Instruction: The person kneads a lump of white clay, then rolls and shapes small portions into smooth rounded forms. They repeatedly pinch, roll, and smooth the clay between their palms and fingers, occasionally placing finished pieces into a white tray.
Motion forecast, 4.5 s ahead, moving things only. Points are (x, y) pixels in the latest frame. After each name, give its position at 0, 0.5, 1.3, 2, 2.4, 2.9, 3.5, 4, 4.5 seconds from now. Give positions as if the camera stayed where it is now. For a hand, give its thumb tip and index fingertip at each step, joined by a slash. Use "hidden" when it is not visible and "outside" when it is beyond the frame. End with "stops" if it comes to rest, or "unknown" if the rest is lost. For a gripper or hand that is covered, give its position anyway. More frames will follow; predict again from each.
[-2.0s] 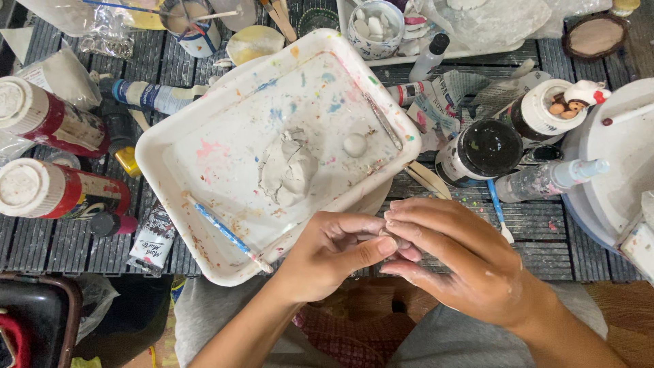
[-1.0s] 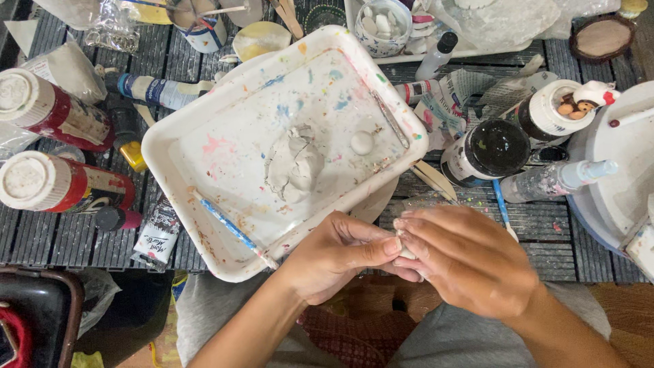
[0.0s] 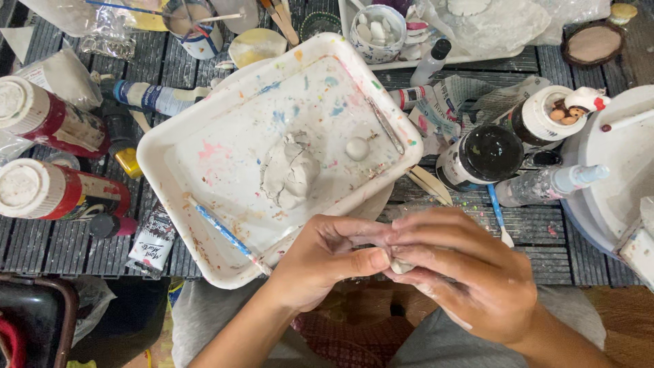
small kneaded piece of white clay: (399, 260) (399, 267) (391, 254) (396, 247) (399, 257) (403, 242) (394, 252) (398, 247) (394, 239)
left hand: (383, 255)/(397, 237) (384, 262)/(403, 257) (378, 255)/(396, 243) (388, 261)/(404, 237) (386, 262)/(391, 249) (390, 249)/(402, 223) (381, 261)/(388, 246) (387, 253)/(389, 247) (389, 244)/(395, 242)
right hand: (398, 280)/(401, 246) (393, 276)/(401, 255) (399, 285)/(391, 245) (397, 260)/(412, 218) (397, 270)/(410, 253) (410, 256)/(418, 228) (393, 260)/(402, 245) (399, 254)/(408, 243) (396, 243)/(407, 235)

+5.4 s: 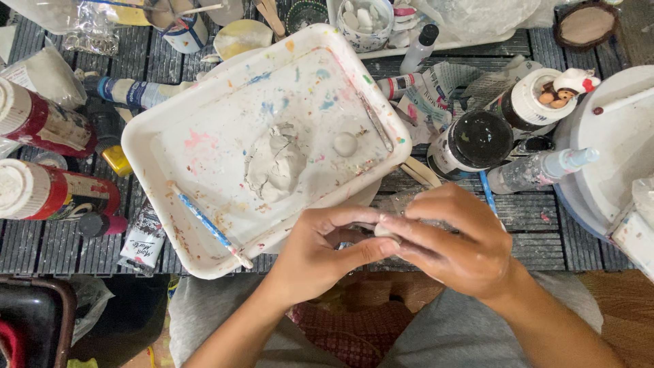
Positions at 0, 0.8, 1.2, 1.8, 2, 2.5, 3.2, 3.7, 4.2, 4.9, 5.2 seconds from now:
small kneaded piece of white clay: (385, 232) (384, 225) (386, 226) (395, 231) (405, 218) (389, 186) (378, 202) hidden hidden (368, 213) (378, 215)
tiny scrap of white clay: hidden hidden hidden (378, 223) (365, 212) hidden hidden hidden hidden hidden (335, 189)
left hand: (388, 246)/(392, 228) (383, 244)/(383, 218) (384, 240)/(388, 221) (377, 231)/(392, 225) (369, 225)/(372, 208) (329, 195)/(333, 167) (369, 219)/(380, 184) (377, 238)/(375, 206) (383, 254)/(370, 222) (376, 222)/(376, 196) (380, 226)/(389, 206)
right hand: (389, 249)/(389, 216) (397, 239)/(394, 209) (400, 243)/(402, 226) (396, 248)/(404, 222) (410, 219)/(405, 200) (401, 191)/(388, 177) (391, 205)/(386, 191) (389, 222)/(375, 207) (386, 229)/(379, 229) (406, 211)/(377, 204) (378, 246)/(386, 213)

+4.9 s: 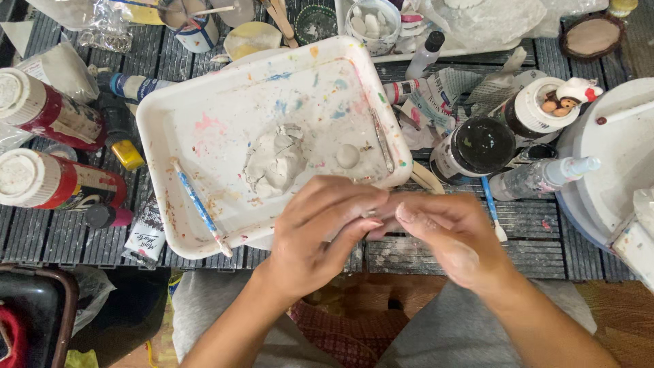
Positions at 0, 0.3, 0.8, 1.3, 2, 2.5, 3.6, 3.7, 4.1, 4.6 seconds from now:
small kneaded piece of white clay: (369, 214) (379, 216) (386, 214) (384, 209) (384, 225) (384, 224) (381, 225) (383, 224) (387, 216) (397, 227)
left hand: (376, 223)/(377, 196) (381, 227)/(390, 207) (374, 227)/(406, 222) (383, 232)/(402, 220) (376, 226)/(391, 218) (382, 240)/(395, 217) (384, 247)/(383, 224) (387, 247)/(386, 224) (381, 228)/(388, 215) (378, 232)/(392, 220)
right hand: (407, 213)/(379, 205) (378, 247)/(387, 214) (387, 225)/(391, 211) (379, 240)/(390, 208) (380, 250)/(393, 207) (386, 243)/(396, 197) (378, 246)/(388, 218) (377, 243)/(387, 221) (387, 228)/(390, 220) (389, 244)/(399, 216)

